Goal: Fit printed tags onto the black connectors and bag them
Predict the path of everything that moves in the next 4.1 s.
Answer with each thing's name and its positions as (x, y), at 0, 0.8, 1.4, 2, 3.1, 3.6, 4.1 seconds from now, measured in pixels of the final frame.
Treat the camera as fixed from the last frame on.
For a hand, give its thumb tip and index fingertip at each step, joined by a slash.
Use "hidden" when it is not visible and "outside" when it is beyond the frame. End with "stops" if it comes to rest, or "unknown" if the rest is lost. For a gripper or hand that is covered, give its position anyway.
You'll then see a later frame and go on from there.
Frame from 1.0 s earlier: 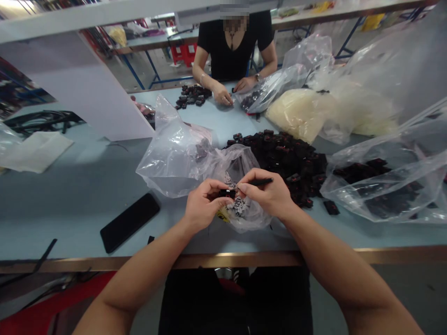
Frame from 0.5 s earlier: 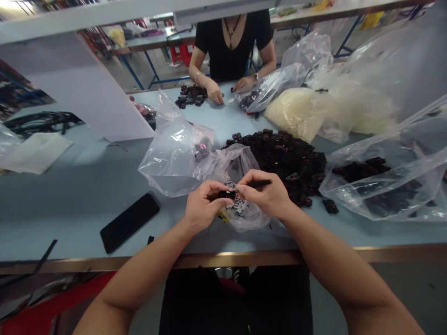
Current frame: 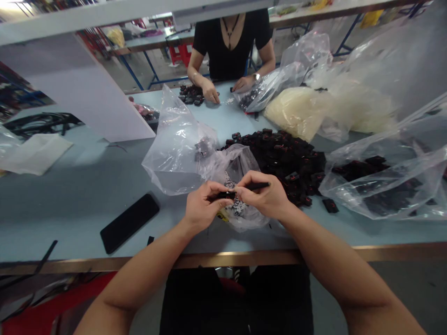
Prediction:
black pen-shaped tool: (254, 186) (255, 184) (254, 185) (260, 178) (268, 166) (258, 175) (260, 177)
left hand: (235, 201)/(226, 192) (234, 200)/(225, 191) (235, 200)/(226, 192) (233, 198)/(222, 186) (196, 177)/(200, 165) unknown
right hand: (235, 189)/(238, 193) (235, 187)/(237, 191) (235, 187)/(238, 193) (241, 177)/(236, 179) (261, 160)/(258, 155) (252, 169)/(247, 166) (249, 173)/(244, 166)

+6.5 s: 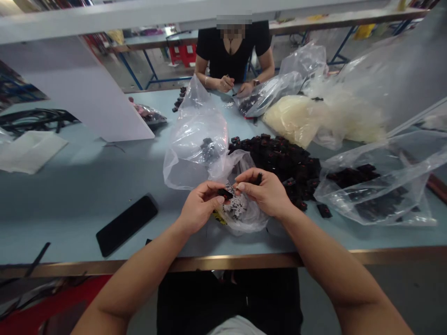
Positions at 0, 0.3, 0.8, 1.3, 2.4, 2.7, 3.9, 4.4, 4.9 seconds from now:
black pen-shaped tool: (258, 180) (253, 185) (249, 190) (252, 184) (251, 186) (250, 190) (255, 185) (259, 187) (258, 189)
right hand: (234, 186)/(237, 181) (230, 189)/(232, 185) (228, 196)/(232, 193) (235, 187)/(235, 188) (232, 192)/(233, 194) (232, 197)/(234, 199) (257, 160)/(248, 183) (240, 187)/(242, 191) (239, 190)/(240, 192)

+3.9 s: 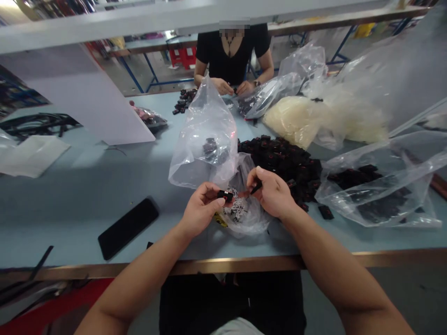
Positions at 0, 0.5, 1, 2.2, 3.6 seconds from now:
left hand: (225, 199)/(219, 192) (229, 203)/(227, 194) (229, 204)/(228, 196) stops
right hand: (256, 162)/(248, 186) (240, 190)/(242, 193) (239, 192)/(240, 195) stops

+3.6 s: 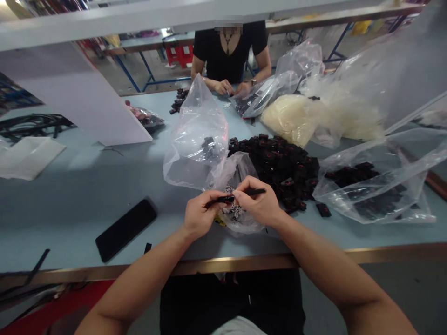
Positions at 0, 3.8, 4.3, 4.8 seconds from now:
black pen-shaped tool: (251, 193) (265, 176) (265, 177) (265, 185)
clear plastic bag: (197, 140) hidden hidden (188, 145)
right hand: (234, 193)/(239, 197) (257, 168)/(255, 168) (256, 168)/(255, 169) (249, 181)/(256, 185)

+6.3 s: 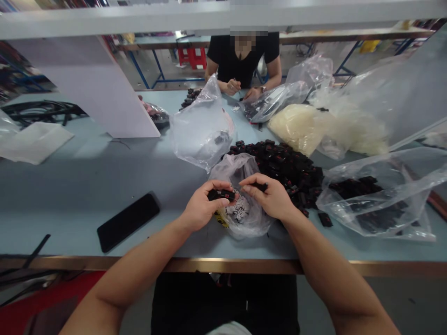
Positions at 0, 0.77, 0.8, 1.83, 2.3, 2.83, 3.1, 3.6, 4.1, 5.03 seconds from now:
black pen-shaped tool: (259, 187) (261, 187) (261, 187) (251, 195) (252, 192) (255, 192) (261, 189) (266, 144) (233, 106) hidden
clear plastic bag: (202, 128) (202, 128) (202, 128) (202, 128) (202, 128) (203, 114) (199, 121) (191, 152) (180, 151) (203, 135)
black connector: (228, 195) (229, 194) (230, 194) (233, 205) (233, 197) (239, 196) hidden hidden hidden hidden
black connector: (214, 195) (213, 195) (214, 195) (217, 204) (215, 200) hidden hidden hidden hidden hidden
left hand: (230, 202)/(228, 187) (231, 199)/(227, 189) (231, 199)/(227, 190) (235, 208)/(237, 203) (231, 201)/(232, 193) (202, 135)/(196, 138) (191, 132)/(188, 134) (142, 164)/(137, 169) (155, 185)/(152, 185) (134, 208)/(132, 210)
right hand: (244, 187)/(240, 187) (242, 186)/(245, 186) (241, 186)/(244, 187) (235, 210)/(242, 204) (235, 200)/(239, 197) (239, 199)/(242, 196) (246, 193)/(242, 191) (245, 141)/(252, 138) (200, 107)/(212, 118) unknown

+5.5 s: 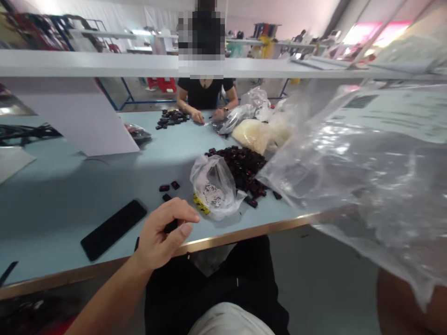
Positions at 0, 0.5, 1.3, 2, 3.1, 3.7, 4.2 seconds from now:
black pen-shaped tool: hidden hidden (224, 164) hidden (225, 175) (222, 176) (222, 180)
black connector: (171, 225) (177, 217) (185, 179) (200, 181) (202, 181) (206, 187) (209, 191)
left hand: (189, 225)/(197, 223) (191, 214)/(196, 216) (200, 174)/(199, 169) (204, 182)/(203, 179) (205, 183)/(204, 181) (209, 189)/(209, 185) (209, 193)/(212, 188)

